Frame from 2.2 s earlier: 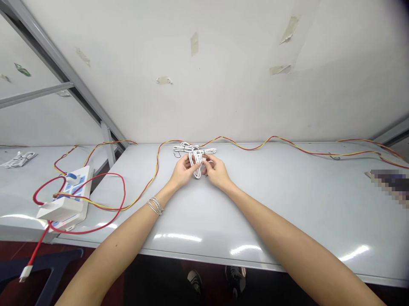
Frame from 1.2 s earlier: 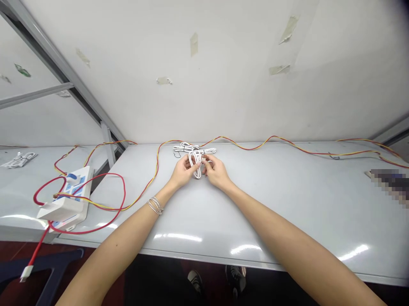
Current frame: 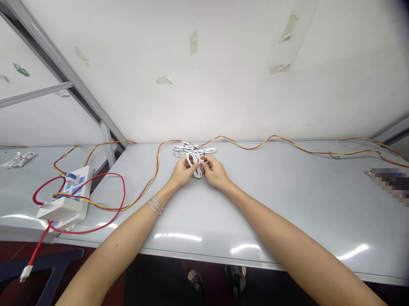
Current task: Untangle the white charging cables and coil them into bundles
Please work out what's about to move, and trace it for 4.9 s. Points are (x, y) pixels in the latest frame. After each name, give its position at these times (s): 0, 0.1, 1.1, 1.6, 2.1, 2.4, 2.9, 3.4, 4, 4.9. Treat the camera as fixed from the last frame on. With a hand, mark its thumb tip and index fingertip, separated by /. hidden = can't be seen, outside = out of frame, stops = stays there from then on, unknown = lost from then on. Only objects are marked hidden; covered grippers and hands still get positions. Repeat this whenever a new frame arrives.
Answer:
right hand: (201, 163)/(198, 162) (201, 162)/(198, 162) (201, 162)/(202, 156) (201, 161)/(201, 155) (202, 161)/(200, 157) (204, 165)/(200, 155) (201, 161)/(204, 155) (202, 159)/(206, 155) (202, 159)/(205, 159) (202, 157)/(206, 163)

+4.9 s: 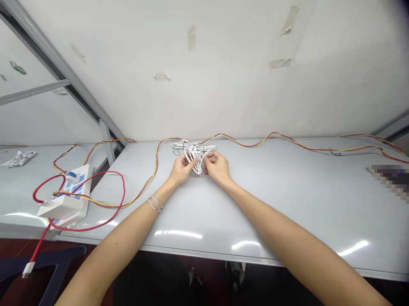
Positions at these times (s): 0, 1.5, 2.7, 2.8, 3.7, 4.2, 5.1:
left hand: (201, 159)/(197, 158) (198, 157)/(198, 156) (203, 162)/(206, 158) (203, 162)/(206, 159) (202, 162)/(206, 158) (200, 161)/(200, 160) (196, 160)/(199, 163)
right hand: (202, 155)/(205, 160) (204, 152)/(201, 162) (197, 156)/(202, 166) (198, 156)/(204, 162) (199, 159)/(201, 154) (202, 157)/(208, 155) (206, 155)/(204, 151)

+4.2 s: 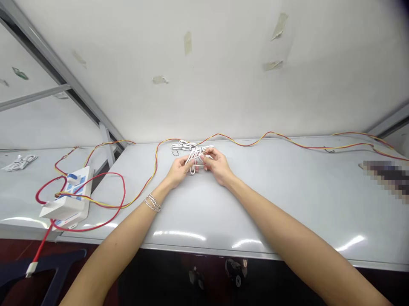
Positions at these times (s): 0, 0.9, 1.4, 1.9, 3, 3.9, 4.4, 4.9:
left hand: (198, 160)/(198, 160) (194, 159)/(198, 162) (197, 162)/(197, 161) (197, 160)/(201, 160) (202, 168)/(201, 163) (191, 153)/(196, 157) (196, 161)/(195, 156) (186, 149)/(191, 150)
right hand: (200, 157)/(206, 155) (203, 154)/(202, 151) (205, 152)/(204, 151) (197, 161)/(200, 157) (200, 161)/(196, 159) (201, 156)/(202, 157) (198, 161)/(198, 161) (198, 158)/(197, 158)

